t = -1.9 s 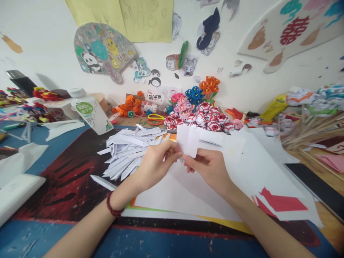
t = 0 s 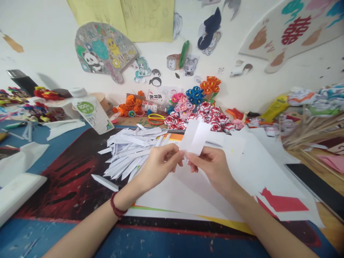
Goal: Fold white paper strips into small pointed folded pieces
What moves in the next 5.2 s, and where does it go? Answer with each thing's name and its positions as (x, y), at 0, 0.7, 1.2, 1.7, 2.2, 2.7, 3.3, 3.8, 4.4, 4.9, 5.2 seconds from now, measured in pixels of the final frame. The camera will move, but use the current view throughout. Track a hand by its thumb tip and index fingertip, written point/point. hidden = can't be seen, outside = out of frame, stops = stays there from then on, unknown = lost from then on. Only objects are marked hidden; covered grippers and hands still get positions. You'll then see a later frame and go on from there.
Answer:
small creased white paper piece: (195, 138) (198, 137) (196, 143) (186, 165) (181, 168) (183, 170) (182, 170) (184, 171) (187, 172) stops
left hand: (185, 153)/(182, 163) (188, 155)/(184, 167) (183, 151)/(180, 161) (180, 152)/(178, 155) (175, 152)/(174, 156) (178, 156)/(179, 158) (183, 154)/(182, 157) (180, 154)/(180, 158) (181, 152)/(179, 159) (183, 152)/(181, 158) (181, 152)/(175, 162)
right hand: (188, 154)/(190, 161) (190, 153)/(191, 158) (186, 155)/(187, 160) (178, 166)/(178, 165) (178, 164)/(179, 169) (178, 163)/(188, 170) (179, 164)/(185, 174) (179, 163)/(183, 172) (181, 160)/(191, 172) (181, 163)/(190, 175) (182, 162)/(190, 173)

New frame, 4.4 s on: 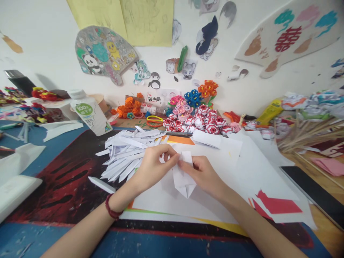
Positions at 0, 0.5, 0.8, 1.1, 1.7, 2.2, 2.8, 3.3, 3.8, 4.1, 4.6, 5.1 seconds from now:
small creased white paper piece: (184, 174) (184, 177) (185, 175) (187, 172) (183, 161) (191, 143) (189, 145) (185, 142) (185, 146) (188, 144) stops
left hand: (178, 155)/(176, 161) (180, 155)/(178, 160) (178, 155)/(173, 165) (179, 157)/(173, 169) (176, 147)/(170, 151) (182, 152)/(175, 155) (177, 161)/(186, 153) (175, 160)/(179, 161) (176, 159)/(178, 159) (177, 156)/(175, 149) (181, 154)/(176, 160) (181, 156)/(173, 162)
right hand: (178, 162)/(188, 174) (178, 165)/(187, 178) (179, 164)/(188, 175) (181, 164)/(188, 173) (193, 147)/(183, 148) (184, 153)/(182, 156) (185, 154)/(190, 164) (184, 155)/(186, 163) (180, 162)/(181, 165) (181, 160)/(181, 163) (183, 157)/(183, 162) (184, 157)/(184, 163)

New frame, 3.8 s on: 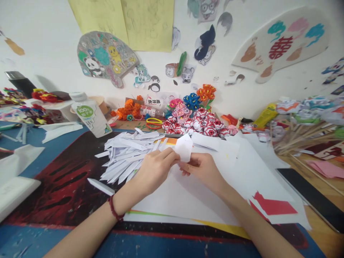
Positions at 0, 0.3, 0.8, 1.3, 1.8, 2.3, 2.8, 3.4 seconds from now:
left hand: (176, 161)/(177, 161) (176, 158)/(174, 151) (180, 156)/(175, 162) (180, 157)/(172, 163) (180, 157)/(173, 164) (180, 157)/(175, 166) (182, 158)/(178, 168) (184, 161)/(179, 169)
right hand: (179, 164)/(181, 167) (180, 161)/(181, 164) (182, 159)/(182, 164) (183, 159)/(183, 165) (182, 160)/(183, 166) (183, 161)/(185, 166) (184, 159)/(185, 165) (184, 158)/(185, 164)

